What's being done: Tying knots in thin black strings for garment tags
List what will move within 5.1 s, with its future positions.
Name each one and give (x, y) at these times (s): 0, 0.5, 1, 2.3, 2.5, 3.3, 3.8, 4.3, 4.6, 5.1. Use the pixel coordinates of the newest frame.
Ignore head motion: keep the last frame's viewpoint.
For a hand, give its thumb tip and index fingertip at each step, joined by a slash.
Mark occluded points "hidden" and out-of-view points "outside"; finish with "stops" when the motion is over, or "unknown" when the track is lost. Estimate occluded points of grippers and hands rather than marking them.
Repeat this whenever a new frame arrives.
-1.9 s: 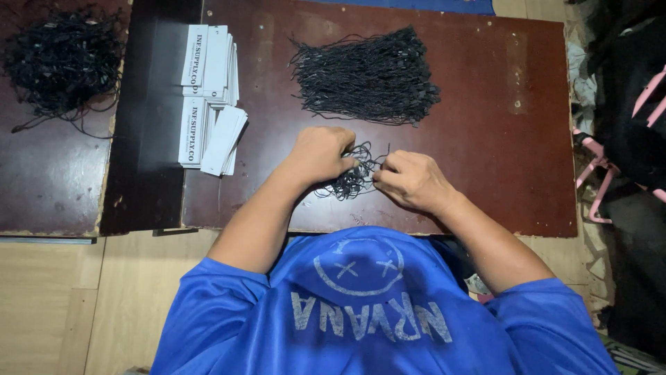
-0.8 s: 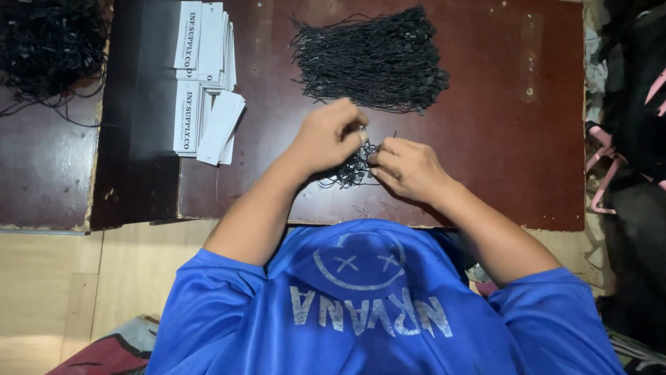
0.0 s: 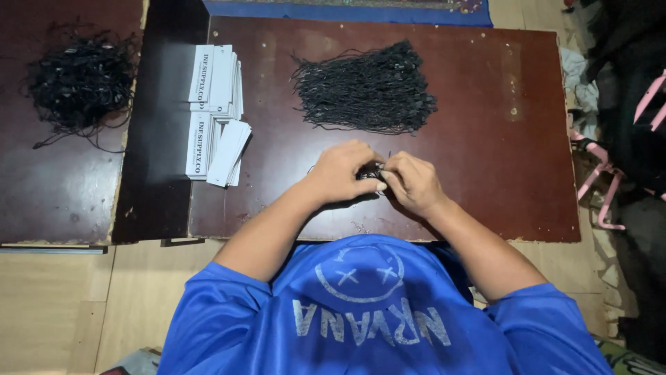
small tangle of black strings: (364, 177) (350, 194) (348, 194) stops
thin black tag string: hidden (379, 169) (381, 167) (368, 149) (371, 141) (363, 138) stops
left hand: (385, 186)/(379, 165) (375, 176)/(378, 175) (382, 177)/(375, 166) (353, 136)/(356, 141) (344, 126)/(350, 132) (317, 120)/(315, 122) (305, 127)/(302, 125) (314, 138)/(316, 140) stops
right hand: (384, 169)/(386, 172) (385, 167)/(382, 164) (387, 164)/(387, 163) (389, 163)/(382, 162) (395, 156)/(389, 149) (411, 143)/(408, 138) (424, 139)/(418, 131) (421, 145)/(411, 145) (418, 145)/(411, 144) (410, 149)/(402, 143)

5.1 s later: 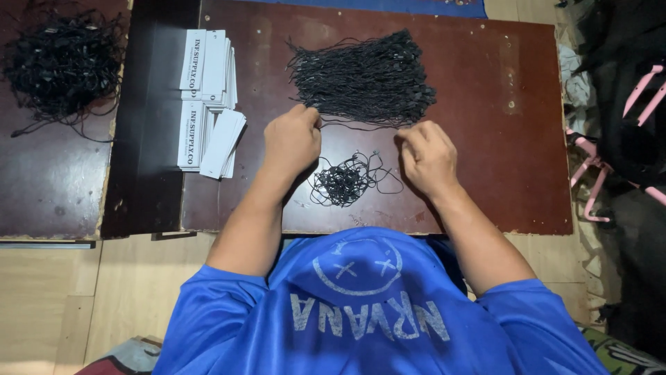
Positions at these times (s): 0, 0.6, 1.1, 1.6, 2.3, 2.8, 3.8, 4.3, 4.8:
thin black tag string: hidden hidden (379, 160) (387, 144) (359, 131) (359, 128) (359, 122) hidden hidden
left hand: (312, 126)/(315, 126) (317, 127)/(323, 120) (377, 170)/(381, 142) (363, 164)/(364, 162) (309, 127)/(305, 125) (300, 123)/(300, 123) (310, 121)/(313, 122) (347, 160)/(344, 157) (350, 146)/(348, 146)
right hand: (407, 141)/(399, 134) (392, 147)/(390, 142) (381, 156)/(386, 158) (416, 133)/(415, 134) (409, 140)/(410, 137) (415, 136)/(412, 132) (409, 139)/(401, 133) (370, 172)/(368, 171) (375, 162)/(377, 167)

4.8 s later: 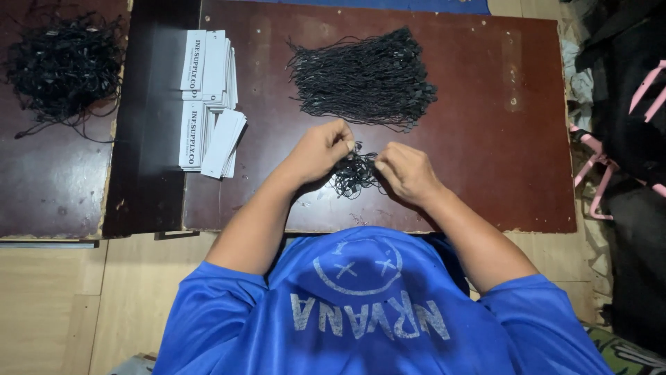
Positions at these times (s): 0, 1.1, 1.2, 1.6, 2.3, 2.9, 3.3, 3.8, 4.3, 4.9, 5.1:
thin black tag string: hidden (375, 156) (377, 154) (387, 146) (381, 141) (391, 126) (367, 130) stops
left hand: (352, 144)/(350, 144) (358, 151)/(366, 149) (356, 148)/(359, 139) (372, 159)/(371, 162) (354, 149)/(348, 143) (357, 139)/(363, 139) (322, 123)/(317, 124) (307, 128)/(307, 127) (311, 129)/(312, 130) (315, 128)/(315, 128) (309, 129)/(312, 131)
right hand: (377, 160)/(379, 165) (381, 157)/(380, 158) (390, 153)/(387, 155) (405, 139)/(403, 142) (415, 134)/(408, 132) (431, 124)/(430, 124) (418, 130)/(418, 129) (414, 138)/(414, 134) (412, 139)/(414, 135) (420, 138)/(415, 138) (420, 140)/(413, 141)

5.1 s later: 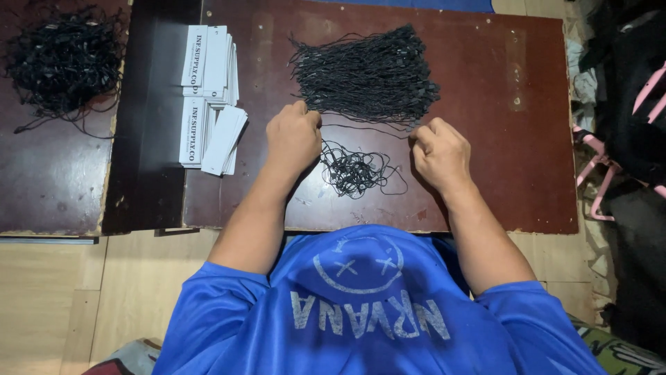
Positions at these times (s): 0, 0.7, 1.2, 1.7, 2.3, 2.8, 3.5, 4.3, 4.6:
small tangle of black strings: (354, 172) (354, 172) (354, 172) (358, 176) (360, 173) (359, 167) (369, 165) (358, 175) (358, 175)
thin black tag string: hidden hidden hidden hidden hidden hidden (380, 156) (388, 145) (373, 126)
left hand: (311, 126)/(314, 129) (316, 131)/(320, 129) (311, 125)/(320, 118) (360, 169)/(357, 156) (359, 174)/(356, 156) (352, 153)/(362, 146) (391, 178)/(391, 138) (354, 142)/(356, 147) (341, 126)/(343, 129)
right hand: (422, 139)/(415, 140) (422, 138)/(416, 138) (417, 136)/(413, 131) (374, 167)/(374, 164) (375, 166)/(381, 164) (388, 156)/(381, 156) (384, 167)/(377, 168) (429, 130)/(425, 130) (409, 139)/(402, 133)

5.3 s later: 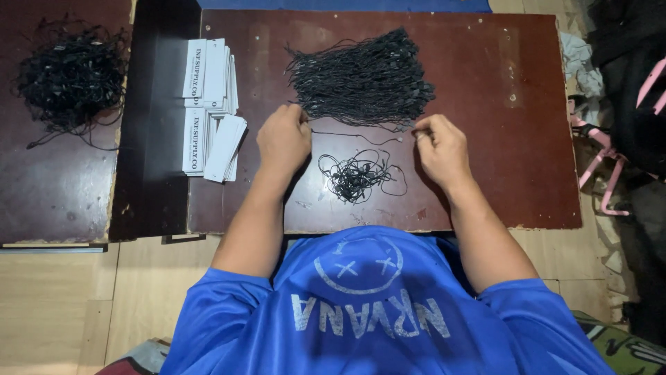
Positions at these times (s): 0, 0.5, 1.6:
left hand: (302, 125)/(302, 123) (309, 135)/(314, 134) (318, 132)/(324, 128)
right hand: (421, 132)/(417, 129) (415, 138)/(407, 141) (416, 133)/(411, 130)

